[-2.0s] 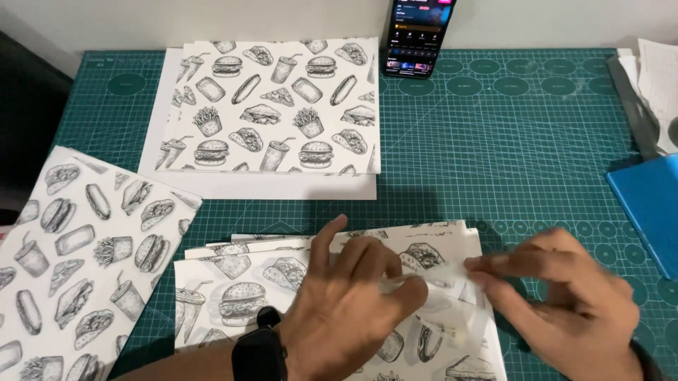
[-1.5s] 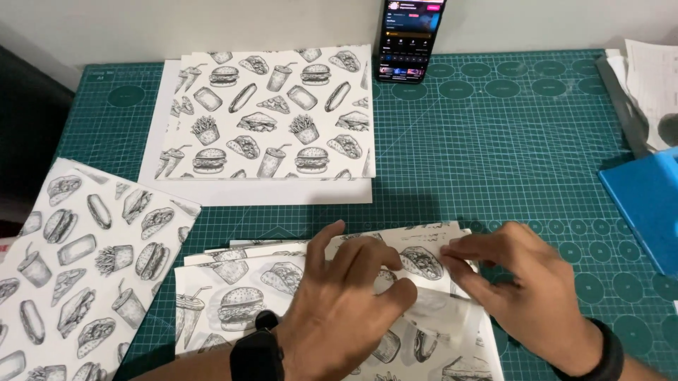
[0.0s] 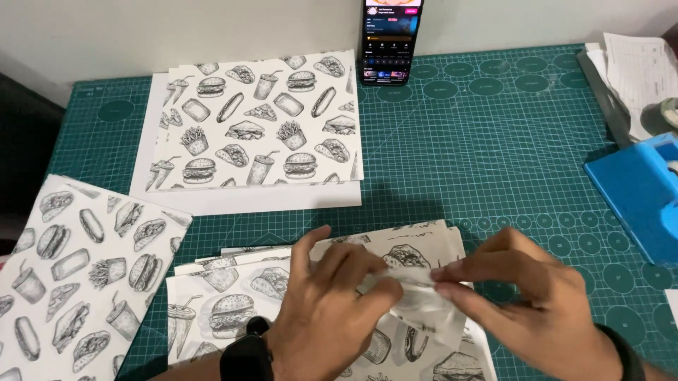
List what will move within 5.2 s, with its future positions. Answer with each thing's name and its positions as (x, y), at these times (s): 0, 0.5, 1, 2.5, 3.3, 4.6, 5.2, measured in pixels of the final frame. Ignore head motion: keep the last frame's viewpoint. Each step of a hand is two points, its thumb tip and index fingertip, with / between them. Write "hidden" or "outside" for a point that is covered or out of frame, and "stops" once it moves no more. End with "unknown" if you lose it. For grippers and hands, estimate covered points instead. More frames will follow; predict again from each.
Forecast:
left hand: (394, 292)/(389, 291) (384, 291)/(391, 291) (356, 290)/(393, 288) (360, 287)/(381, 293) (382, 299)/(392, 287) (376, 291)/(385, 295) (357, 285)/(386, 291)
right hand: (448, 288)/(457, 265) (439, 265)/(442, 245) (445, 263)/(449, 238) (437, 265)/(451, 246) (437, 275)/(441, 255) (434, 262)/(441, 238) (441, 264)/(440, 239)

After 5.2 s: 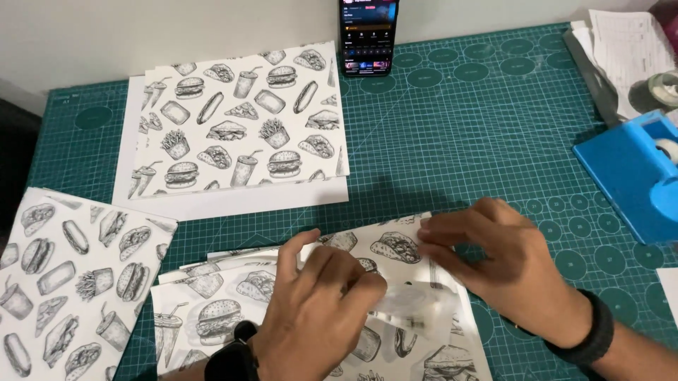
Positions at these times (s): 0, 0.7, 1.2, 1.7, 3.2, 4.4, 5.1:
left hand: (342, 283)/(371, 287) (344, 287)/(367, 284) (367, 274)/(385, 282) (380, 284)/(372, 279) (366, 286)/(375, 281) (369, 286)/(370, 286) (355, 282)/(364, 286)
right hand: (427, 256)/(425, 231) (426, 253)/(426, 229) (435, 257)/(440, 229) (431, 281)/(444, 252) (434, 255)/(439, 231) (427, 274)/(432, 250) (425, 253)/(434, 230)

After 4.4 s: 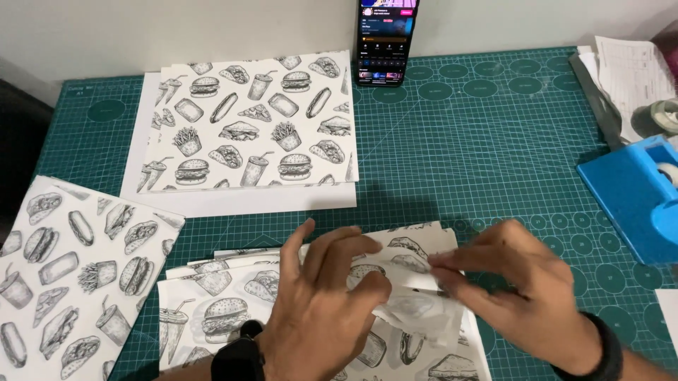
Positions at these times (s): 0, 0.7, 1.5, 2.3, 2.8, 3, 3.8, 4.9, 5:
left hand: (379, 291)/(380, 291) (365, 286)/(375, 290) (390, 292)/(387, 291) (381, 285)/(386, 290) (386, 293)/(389, 288) (371, 286)/(383, 289) (355, 285)/(377, 291) (360, 288)/(375, 287) (361, 284)/(378, 290)
right hand: (437, 282)/(444, 258) (435, 261)/(445, 239) (445, 286)/(446, 261) (460, 261)/(466, 245) (441, 286)/(455, 263) (443, 255)/(451, 231) (433, 260)/(436, 235) (434, 257)/(450, 235) (432, 258)/(445, 236)

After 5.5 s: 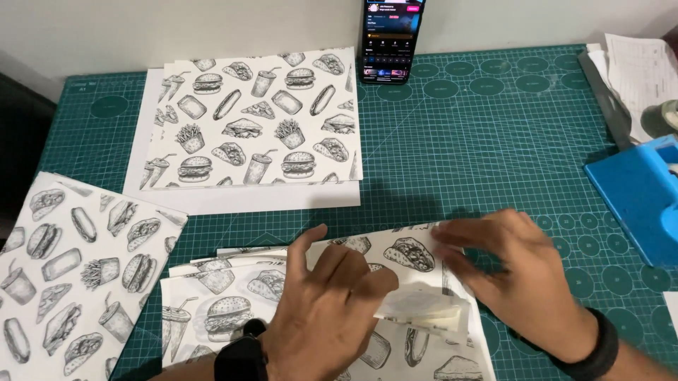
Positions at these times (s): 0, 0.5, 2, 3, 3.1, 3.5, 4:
thin batch of food-print paper sheets: (394, 344) (392, 343) (392, 344) outside outside (370, 350) (393, 306)
left hand: (358, 288)/(382, 287) (361, 288)/(385, 288) (374, 290)/(383, 289) (380, 313)/(381, 317) (374, 317)/(379, 313) (199, 376)/(164, 310) outside/(56, 292)
right hand: (442, 260)/(447, 232) (454, 264)/(461, 239) (436, 258)/(446, 233) (457, 333)/(439, 286) (460, 321)/(454, 296) (459, 325)/(456, 291) (514, 311)/(517, 276)

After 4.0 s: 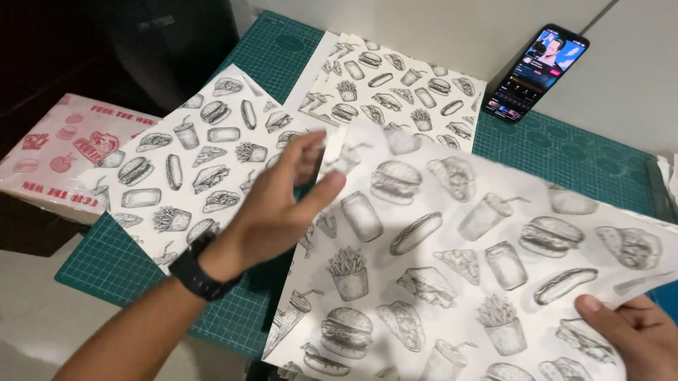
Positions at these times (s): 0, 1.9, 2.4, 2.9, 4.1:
thin batch of food-print paper sheets: (461, 275) (258, 127) (197, 158) (208, 157) (204, 164)
left hand: (342, 176)/(325, 129) (138, 149)/(137, 128) (124, 193)/(98, 214) (99, 164)/(103, 186) (111, 189)/(98, 179)

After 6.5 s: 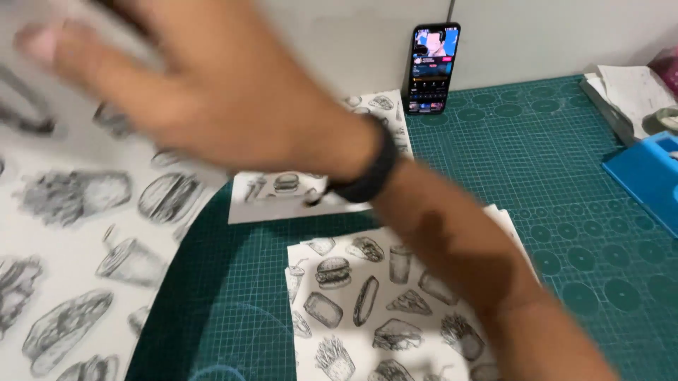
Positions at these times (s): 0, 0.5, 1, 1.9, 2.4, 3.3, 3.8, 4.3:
thin batch of food-print paper sheets: (85, 212) (413, 238) (437, 269) (443, 287) (466, 283) (452, 278) (456, 286) (458, 291)
thick stack of food-print paper sheets: (85, 222) (412, 233) (435, 257) (441, 274) (465, 271) (451, 272) (455, 279) (457, 284)
right hand: (106, 63)/outside (614, 220)/(620, 205) (630, 280)/(666, 248) (624, 281)/(632, 234) (627, 303)/(639, 272) (615, 287)/(611, 273) (627, 303)/(650, 247) (626, 303)/(648, 240)

